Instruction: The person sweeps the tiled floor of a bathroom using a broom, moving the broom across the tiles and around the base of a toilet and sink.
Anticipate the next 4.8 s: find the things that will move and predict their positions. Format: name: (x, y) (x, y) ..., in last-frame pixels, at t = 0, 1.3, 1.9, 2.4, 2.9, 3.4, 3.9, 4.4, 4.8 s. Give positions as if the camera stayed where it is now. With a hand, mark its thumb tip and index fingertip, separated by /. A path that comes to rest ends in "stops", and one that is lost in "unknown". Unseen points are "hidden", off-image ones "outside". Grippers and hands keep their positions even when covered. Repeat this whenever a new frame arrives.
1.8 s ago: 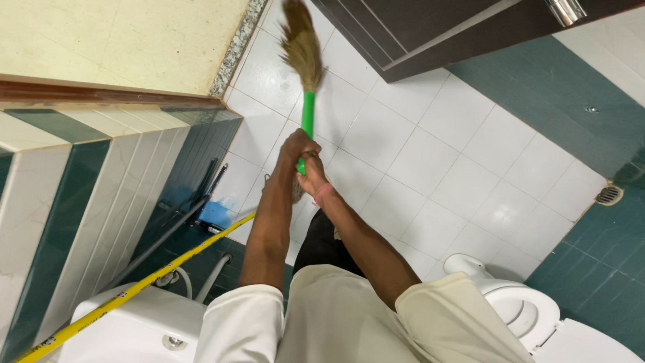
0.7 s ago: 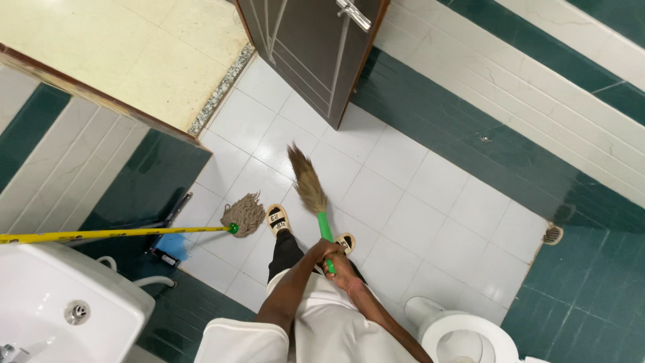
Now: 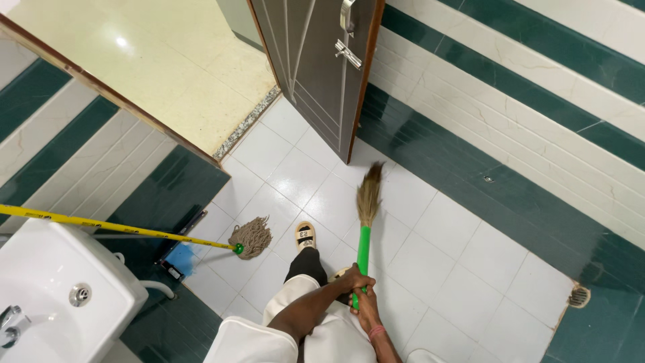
grass broom with green handle: (366, 228) (369, 166) (389, 191) (390, 177) (404, 200) (420, 219) (466, 250) (436, 265) (453, 299)
left hand: (377, 280)/(360, 272) (373, 213)/(361, 209) (381, 229)/(372, 228) (383, 235)/(368, 222) (389, 235)/(381, 235) (409, 280)/(396, 264) (441, 282)/(433, 279) (425, 335)/(405, 315) (429, 336)/(421, 334)
right hand: (354, 287)/(356, 283) (353, 199)/(351, 200) (361, 214)/(360, 215) (362, 228)/(369, 225) (370, 221)/(372, 223) (388, 274)/(398, 271) (429, 274)/(433, 271) (420, 342)/(426, 328) (419, 331)/(422, 329)

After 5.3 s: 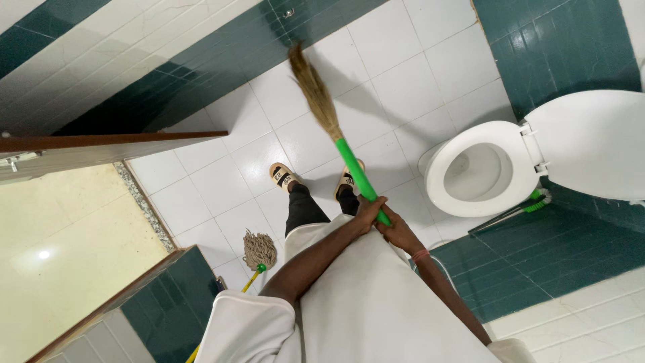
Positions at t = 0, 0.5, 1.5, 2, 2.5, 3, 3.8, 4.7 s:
grass broom with green handle: (340, 141) (378, 153) (299, 86) (390, 26) (353, 119) (311, 218) (416, 55) (346, 132)
left hand: (386, 195)/(370, 193) (388, 195)/(385, 199) (322, 126)/(321, 126) (370, 106)/(361, 101) (315, 162)/(306, 161) (266, 212)/(258, 198) (361, 75)/(355, 82) (309, 124)/(295, 120)
right hand: (377, 223)/(376, 204) (369, 211)/(375, 196) (304, 145)/(311, 136) (346, 96)/(357, 90) (288, 155)/(292, 158) (263, 191)/(263, 190) (353, 70)/(354, 79) (303, 110)/(305, 117)

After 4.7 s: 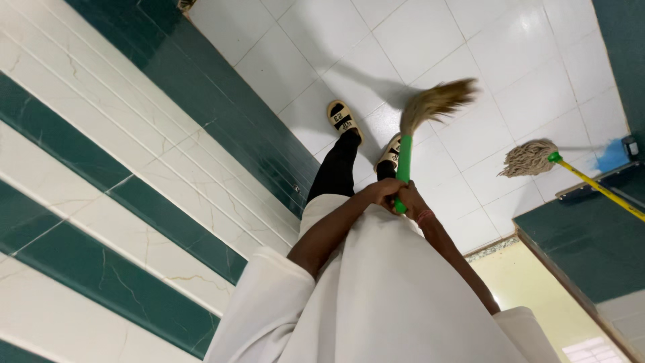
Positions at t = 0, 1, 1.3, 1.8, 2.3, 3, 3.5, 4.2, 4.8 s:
grass broom with green handle: (407, 136) (274, 94) (282, 125) (242, 97) (291, 133) (210, 18) outside (218, 35) (315, 84)
left hand: (407, 181)/(403, 193) (328, 161)/(320, 164) (319, 151)/(329, 156) (314, 123)/(325, 125) (347, 107)/(369, 115) outside outside (276, 24)/(300, 38) (353, 113)/(366, 131)
right hand: (395, 191)/(398, 183) (312, 177)/(310, 166) (313, 161)/(314, 159) (313, 143)/(307, 124) (357, 148)/(354, 134) (276, 19)/(280, 13) (279, 22)/(284, 18) (283, 56)/(283, 51) (364, 145)/(358, 130)

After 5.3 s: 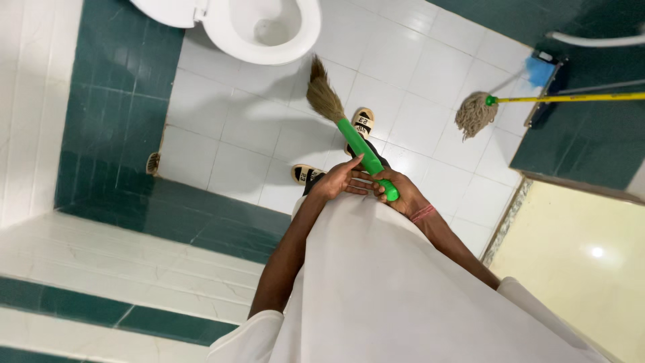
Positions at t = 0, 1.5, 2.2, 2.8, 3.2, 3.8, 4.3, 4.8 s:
grass broom with green handle: (342, 122) (503, 38) (440, 18) outside outside outside outside outside
left hand: (360, 155)/(369, 172) (498, 79)/(497, 87) (460, 54)/(467, 59) (428, 2)/(434, 13) outside outside outside outside
right hand: (377, 176)/(373, 171) (484, 89)/(483, 86) (456, 64)/(454, 59) (434, 11)/(427, 15) outside outside outside outside

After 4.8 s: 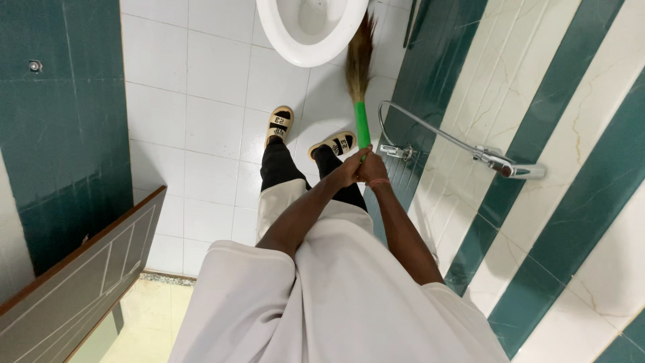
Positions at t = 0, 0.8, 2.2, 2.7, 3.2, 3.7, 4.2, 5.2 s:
grass broom with green handle: (360, 103) (226, 112) outside outside outside outside outside outside
left hand: (371, 144)/(375, 156) (242, 140)/(247, 155) (186, 30)/(192, 39) outside outside outside outside outside
right hand: (357, 169)/(366, 161) (228, 166)/(229, 163) (162, 58)/(166, 38) outside outside outside outside outside

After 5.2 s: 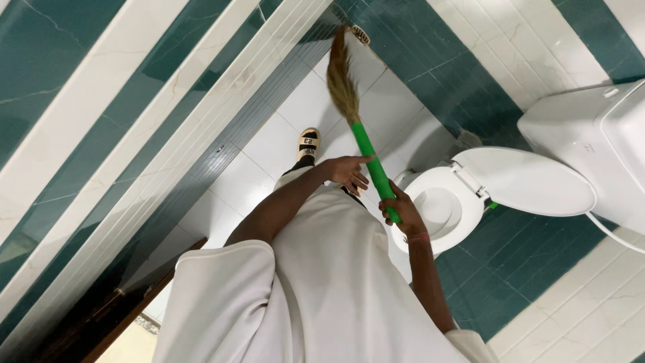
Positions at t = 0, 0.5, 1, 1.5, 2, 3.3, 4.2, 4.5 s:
grass broom with green handle: (356, 124) (348, 120) (372, 56) (353, 94) (364, 79) (346, 105) (383, 83) (381, 131)
left hand: (370, 156)/(357, 167) (382, 146)/(377, 159) (378, 95)/(375, 113) (378, 145)/(373, 168) (378, 108)/(373, 126) (374, 153)/(358, 175) (375, 141)/(361, 160) (379, 175)/(359, 207)
right hand: (384, 203)/(384, 181) (363, 166)/(369, 157) (367, 108)/(373, 101) (367, 172)/(377, 158) (365, 121)/(367, 119) (354, 170)/(362, 161) (369, 176)/(382, 163) (360, 215)/(372, 203)

